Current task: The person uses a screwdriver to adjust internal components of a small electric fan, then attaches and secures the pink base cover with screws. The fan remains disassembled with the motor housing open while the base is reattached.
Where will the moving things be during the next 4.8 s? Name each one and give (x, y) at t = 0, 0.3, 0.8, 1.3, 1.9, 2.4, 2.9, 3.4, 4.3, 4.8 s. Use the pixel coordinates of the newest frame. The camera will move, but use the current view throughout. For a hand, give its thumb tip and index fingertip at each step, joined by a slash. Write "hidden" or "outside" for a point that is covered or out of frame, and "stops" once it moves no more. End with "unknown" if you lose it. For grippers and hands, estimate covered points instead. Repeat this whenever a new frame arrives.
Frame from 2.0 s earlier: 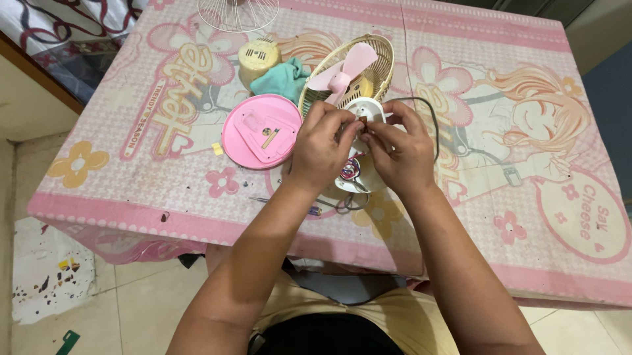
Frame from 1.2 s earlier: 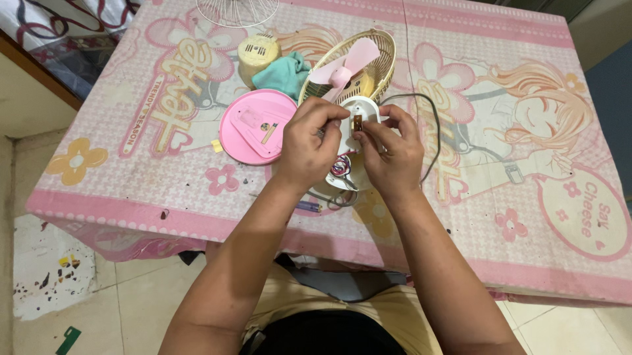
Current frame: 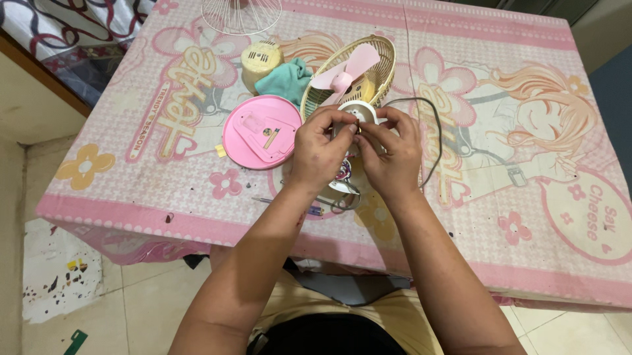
round pink base cover: (262, 132) (262, 132) (262, 132) (262, 132) (258, 131) (247, 126) (228, 117) stops
left hand: (352, 127)/(353, 120) (349, 127)/(351, 120) (354, 133)/(357, 122) (318, 141)/(316, 134) (272, 172)/(269, 166) (252, 153)/(255, 151) (237, 151)/(239, 152) (261, 160)/(261, 159) (355, 123)/(352, 118) (355, 125)/(355, 118)

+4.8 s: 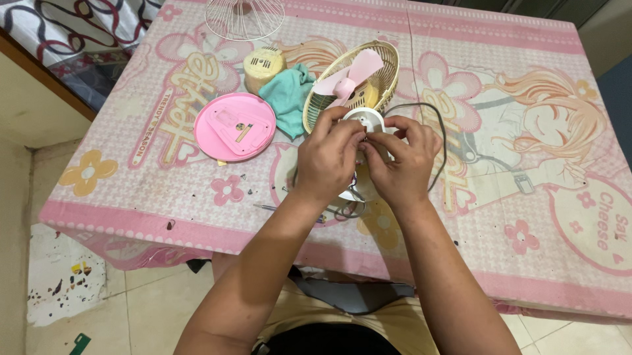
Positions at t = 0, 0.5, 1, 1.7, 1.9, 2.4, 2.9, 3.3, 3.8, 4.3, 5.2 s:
blue-handled screwdriver: (290, 213) (290, 213) (290, 213) (290, 213) (290, 213) (290, 213) (290, 213) (290, 213) (290, 213) (298, 214) (344, 148)
left hand: (358, 134)/(357, 126) (359, 135)/(358, 125) (359, 135)/(356, 126) (359, 138)/(359, 124) (360, 136)/(356, 125) (360, 135)/(359, 124) (360, 137)/(363, 124) (359, 136)/(356, 127) (346, 142)/(343, 126) (300, 221)/(310, 209) (344, 162)/(338, 144)

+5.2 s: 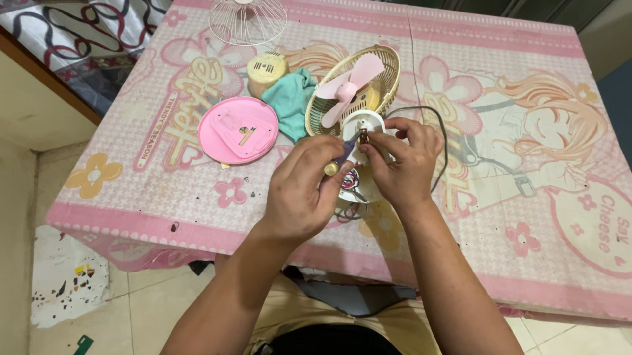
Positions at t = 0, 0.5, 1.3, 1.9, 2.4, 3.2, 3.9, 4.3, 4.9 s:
blue-handled screwdriver: (346, 151) (348, 150) (357, 143) (359, 144) (365, 155) (367, 154) (365, 149) stops
left hand: (346, 164)/(340, 147) (346, 166)/(343, 150) (348, 181)/(367, 158) (361, 172)/(377, 149) (364, 185)/(384, 170) (366, 186)/(383, 171) (378, 177)/(384, 163) (372, 175)/(376, 158) (368, 180)/(377, 161)
right hand: (363, 148)/(369, 137) (364, 147)/(369, 138) (365, 147)/(369, 137) (370, 148)/(371, 137) (366, 147)/(369, 136) (367, 145)/(369, 134) (365, 146)/(368, 134) (366, 144)/(369, 134) (368, 144)/(371, 122)

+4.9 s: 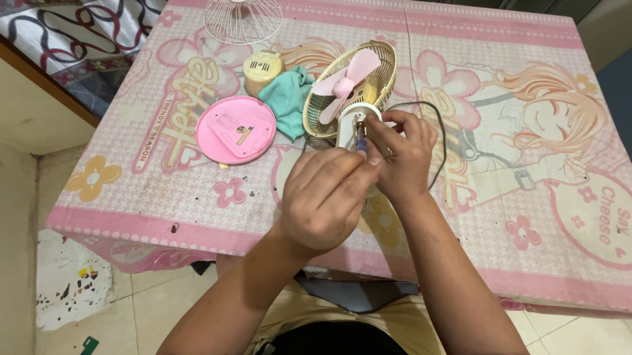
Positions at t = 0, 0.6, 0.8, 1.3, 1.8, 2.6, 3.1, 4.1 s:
small fan with white housing, cream cage and pink blades: (357, 111) (357, 115) (358, 122) (362, 131) (357, 131) stops
blue-handled screwdriver: (361, 145) (357, 140) (356, 146) (351, 164) (354, 174) (348, 171) stops
left hand: (365, 177)/(373, 159) (371, 167)/(358, 149) (363, 164)/(353, 154) (352, 176)/(344, 173) (369, 194)/(356, 195) (345, 193)/(344, 170) (344, 202)/(346, 175) (345, 211)/(347, 178)
right hand: (365, 141)/(368, 119) (362, 148)/(370, 118) (362, 148)/(394, 104) (358, 170)/(381, 112) (361, 158)/(359, 140) (357, 167)/(357, 142) (356, 157)/(353, 145) (354, 155)/(354, 143)

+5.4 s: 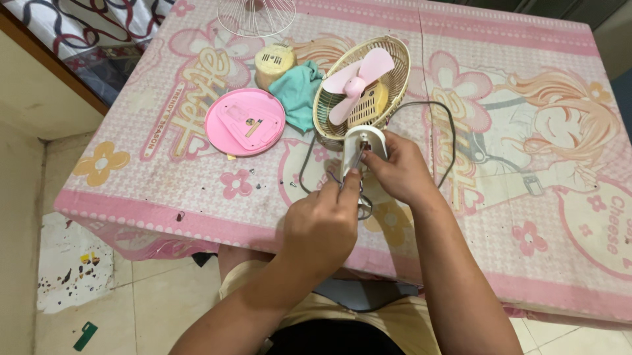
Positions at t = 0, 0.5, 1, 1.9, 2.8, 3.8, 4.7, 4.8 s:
small fan with white housing, cream cage and pink blades: (363, 130) (363, 130) (359, 132) (361, 137) (368, 129) (378, 129) stops
blue-handled screwdriver: (354, 168) (347, 175) (340, 172) (302, 173) (293, 175) stops
left hand: (345, 199)/(350, 169) (345, 181)/(355, 169) (338, 177)/(341, 163) (306, 180)/(300, 170) (357, 178)/(350, 162) (374, 167)/(364, 160) (365, 184)/(355, 162) (351, 175)/(341, 153)
right hand: (362, 153)/(358, 143) (362, 153)/(361, 142) (359, 157)/(357, 146) (370, 168)/(377, 145) (390, 167)/(385, 155) (386, 163)/(387, 156) (378, 168)/(383, 166) (378, 168)/(382, 167)

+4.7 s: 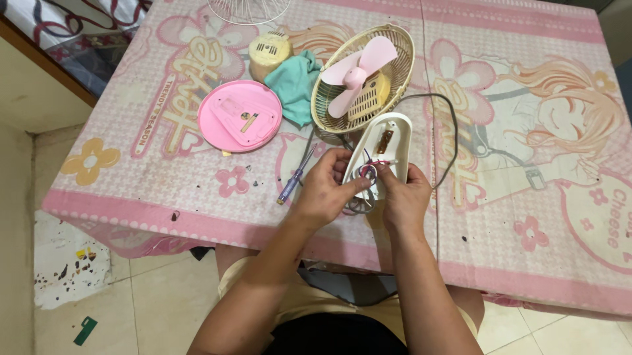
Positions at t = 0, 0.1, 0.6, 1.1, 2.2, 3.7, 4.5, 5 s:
small fan with white housing, cream cage and pink blades: (380, 120) (380, 120) (379, 111) (376, 110) (368, 90) (370, 77) (371, 87) (371, 90)
round pink base cover: (240, 116) (240, 116) (238, 114) (285, 111) (372, 149) (379, 138) (378, 146) (383, 148)
left hand: (367, 182)/(357, 160) (352, 173)/(342, 150) (264, 141)/(265, 137) (300, 170)/(301, 169) (347, 178)/(302, 143) (349, 162)/(337, 124) (358, 155)/(352, 131) (363, 150)/(360, 130)
right hand: (380, 165)/(385, 162) (380, 165)/(383, 163) (381, 164)/(384, 157) (431, 162)/(388, 157) (391, 164)/(396, 151) (399, 160)/(402, 141) (398, 164)/(401, 154) (402, 148)/(408, 133)

